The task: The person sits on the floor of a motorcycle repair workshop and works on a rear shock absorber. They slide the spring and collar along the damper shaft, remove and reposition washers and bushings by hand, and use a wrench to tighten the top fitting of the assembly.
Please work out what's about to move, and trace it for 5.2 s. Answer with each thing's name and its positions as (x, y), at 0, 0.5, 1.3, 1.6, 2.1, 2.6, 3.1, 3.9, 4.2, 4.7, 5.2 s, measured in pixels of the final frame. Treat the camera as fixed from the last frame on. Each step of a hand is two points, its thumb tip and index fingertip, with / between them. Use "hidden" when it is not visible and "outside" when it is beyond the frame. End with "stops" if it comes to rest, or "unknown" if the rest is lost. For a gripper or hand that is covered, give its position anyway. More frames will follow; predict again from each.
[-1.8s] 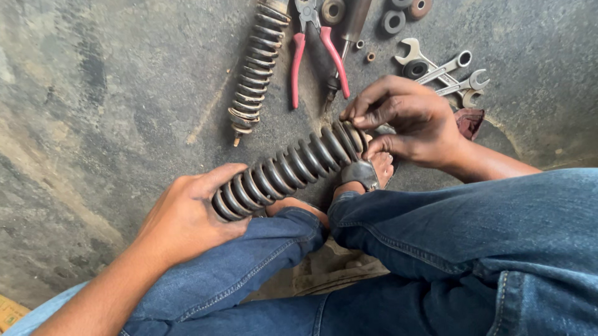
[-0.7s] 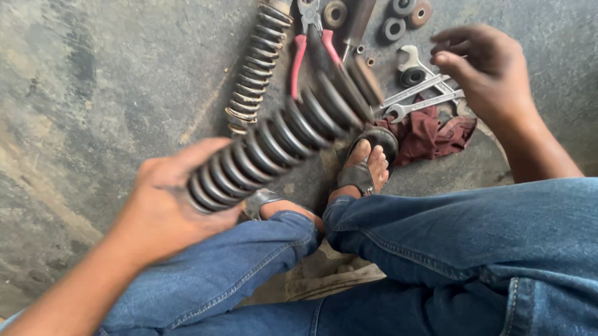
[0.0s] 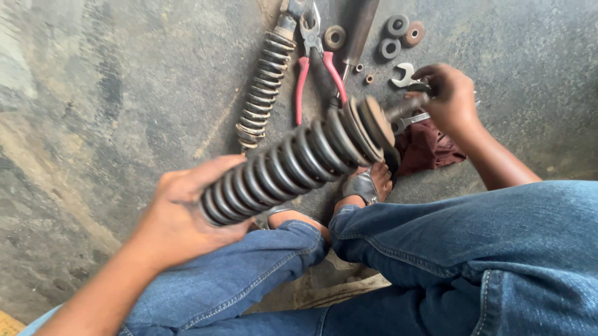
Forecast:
shock absorber with dark coil spring: (294, 166) (286, 170) (293, 174) (292, 174) (290, 185) (291, 195) (290, 191) hidden hidden outside (88, 290)
dark metal cup washer: (420, 88) (402, 105) (371, 131) (377, 128) (367, 151) (370, 166) (372, 178) hidden hidden hidden hidden
left hand: (249, 221)/(250, 165) (247, 219)/(251, 171) (251, 224)/(254, 178) (248, 225)/(252, 175) (248, 235)/(254, 191) (242, 244)/(258, 198) (245, 230)/(245, 180) outside (237, 319)/(128, 316) (202, 297)/(194, 231) (170, 286)/(131, 249)
right hand: (416, 94)/(418, 76) (407, 121)/(382, 85) (377, 149)/(368, 110) (385, 143)/(372, 117) (367, 163)/(376, 143) (372, 166)/(365, 148) (367, 183)/(363, 146) unknown

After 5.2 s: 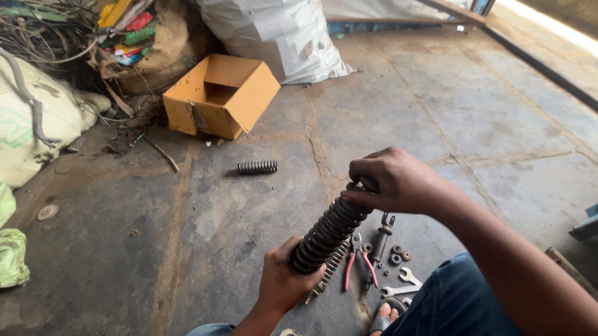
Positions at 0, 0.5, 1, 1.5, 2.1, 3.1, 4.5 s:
shock absorber with dark coil spring: (332, 230) (351, 250) (392, 256) (375, 245) (364, 227) (372, 236) (373, 236)
dark metal cup washer: (366, 184) (415, 143) (437, 197) (437, 181) (418, 182) (431, 202) (428, 202)
left hand: (322, 268)/(315, 250) (336, 285)/(331, 260) (373, 287)/(373, 258) (358, 281)/(356, 260) (346, 265)/(345, 248) (345, 272)/(345, 256) (345, 274)/(344, 257)
right hand: (354, 196)/(365, 187) (418, 151)/(416, 141) (430, 194)/(422, 197) (450, 180)/(430, 171) (430, 198)/(425, 172) (435, 214)/(421, 191) (441, 215)/(423, 192)

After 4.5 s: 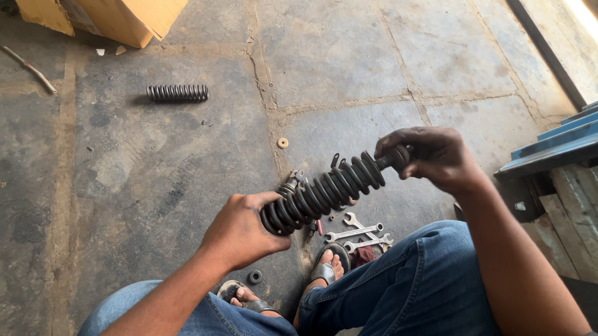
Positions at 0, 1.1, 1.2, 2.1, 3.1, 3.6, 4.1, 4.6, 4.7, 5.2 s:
shock absorber with dark coil spring: (321, 194) (318, 199) (316, 199) (313, 203) (317, 165) (282, 167) (282, 155) (251, 107) (251, 111) (297, 163)
dark metal cup washer: (392, 159) (379, 169) (377, 170) (375, 180) hidden hidden hidden hidden hidden (315, 90)
black rubber bushing: (254, 277) (254, 277) (254, 277) (254, 277) (254, 277) (260, 246) (266, 215) (272, 185) (303, 197) (319, 228)
black rubber bushing: (401, 157) (390, 166) (389, 167) (381, 177) hidden hidden hidden hidden hidden (319, 77)
left hand: (285, 241)/(286, 218) (283, 245)/(288, 220) (279, 247)/(285, 223) (273, 241)/(280, 216) (284, 227)/(279, 198) (278, 218)/(272, 187) (275, 211)/(270, 177) (249, 194)/(247, 162) (250, 198)/(247, 169) (299, 249)/(296, 222)
right hand: (405, 175)/(388, 144) (390, 181)/(382, 149) (389, 183)/(380, 152) (384, 195)/(376, 161) (334, 210)/(325, 207) (242, 287)/(231, 281) (250, 288)/(241, 283) (286, 177)/(273, 171) (317, 192)/(303, 184) (329, 223)/(321, 205)

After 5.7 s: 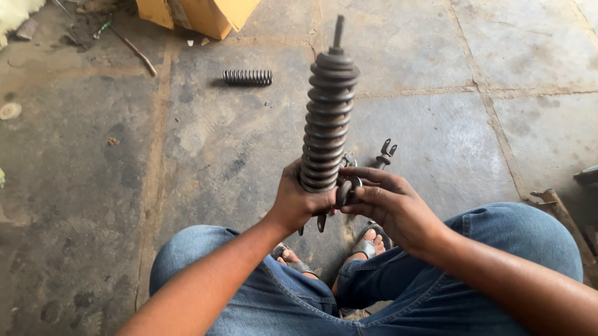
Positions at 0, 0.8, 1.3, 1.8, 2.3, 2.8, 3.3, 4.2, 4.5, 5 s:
shock absorber with dark coil spring: (327, 126) (388, 176) (381, 168) (396, 189) (384, 178) (380, 173) (384, 171) (378, 173) (379, 175) (380, 161)
dark metal cup washer: (335, 62) (457, 150) (444, 136) (472, 172) (448, 151) hidden hidden hidden hidden hidden
black rubber bushing: (344, 193) hidden hidden hidden (499, 100) (476, 118) (466, 110) (449, 144) (449, 146) hidden
black rubber bushing: (335, 52) (469, 146) (454, 131) (485, 169) (456, 148) hidden hidden hidden hidden hidden
shiny metal cup washer: (357, 185) hidden hidden hidden hidden (467, 108) (463, 124) (456, 149) (455, 151) (443, 129)
left hand: (341, 192)/(336, 173) (355, 211)/(358, 179) (353, 211)/(351, 181) (357, 225)/(359, 188) (349, 209)/(352, 185) (349, 210)/(350, 192) (352, 211)/(352, 197) (337, 206)/(340, 191) (337, 207)/(343, 188) (341, 201)/(342, 171)
right hand: (358, 188)/(341, 173) (388, 175)/(370, 181) (396, 169)/(372, 173) (374, 163)/(353, 158) (495, 113)/(488, 80) (471, 137)/(476, 94) (458, 128)/(461, 97) (453, 159)/(446, 132) (453, 166)/(449, 132) (450, 145)/(438, 111)

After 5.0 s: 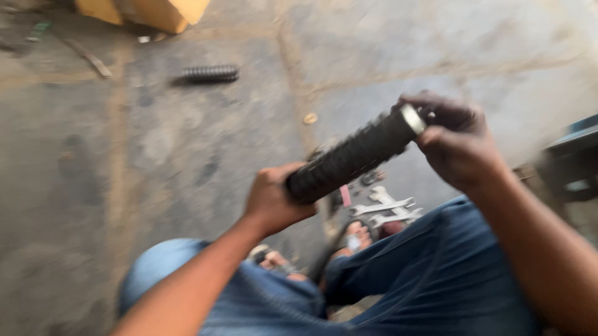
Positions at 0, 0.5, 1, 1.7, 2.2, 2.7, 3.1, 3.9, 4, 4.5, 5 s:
shock absorber with dark coil spring: (350, 157) (264, 122) (260, 156) (273, 166) (275, 175) (274, 173) (278, 173) (283, 165) (282, 164) (281, 163) (290, 166)
shiny metal cup washer: (412, 119) (269, 88) (255, 143) (266, 152) (267, 170) (271, 164) (281, 166) (287, 155) (287, 153) (285, 154) (295, 161)
small steel nut: hidden hidden (350, 191) (350, 191) (350, 191) hidden hidden (284, 143) (275, 144) hidden hidden
left hand: (315, 201)/(314, 169) (281, 160)/(270, 148) (250, 146)/(256, 134) (263, 153)/(258, 144) (264, 172)/(260, 162) (270, 168)/(266, 158) (279, 170)/(275, 160) (288, 158)/(282, 144) (289, 157)/(280, 139) (285, 168)/(283, 141) (299, 172)/(294, 147)
right hand: (420, 136)/(406, 99) (280, 87)/(262, 86) (247, 141)/(251, 125) (367, 155)/(368, 139) (353, 205)/(353, 194) (348, 192)/(349, 186) (408, 103)/(408, 102) (292, 140)/(286, 137) (287, 144)/(279, 142) (287, 153)/(280, 150) (300, 154)/(285, 153)

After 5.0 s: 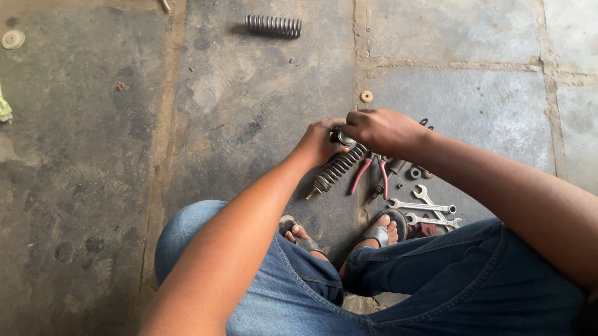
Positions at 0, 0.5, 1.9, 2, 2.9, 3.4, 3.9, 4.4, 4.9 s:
shock absorber with dark coil spring: (338, 142) (351, 143) (353, 144) (354, 144) (353, 144) (355, 144) (357, 147) (354, 145) (350, 142)
shiny metal cup washer: (345, 138) (354, 140) (358, 140) (357, 141) (355, 141) (358, 140) (361, 146) (357, 144) hidden
left hand: (346, 150)/(347, 122) (357, 151)/(363, 126) (356, 153)/(359, 132) (357, 154)/(362, 132) (356, 155)/(359, 134) (357, 156)/(356, 137) (358, 161)/(362, 136) (357, 161)/(357, 140) (351, 148)/(354, 132)
right hand: (356, 132)/(340, 128) (371, 139)/(360, 134) (367, 134)/(355, 130) (365, 133)/(360, 130) (361, 145)/(361, 130) (371, 142)/(354, 139) (374, 136)/(353, 130) (366, 140)/(370, 139) (361, 136)/(366, 132)

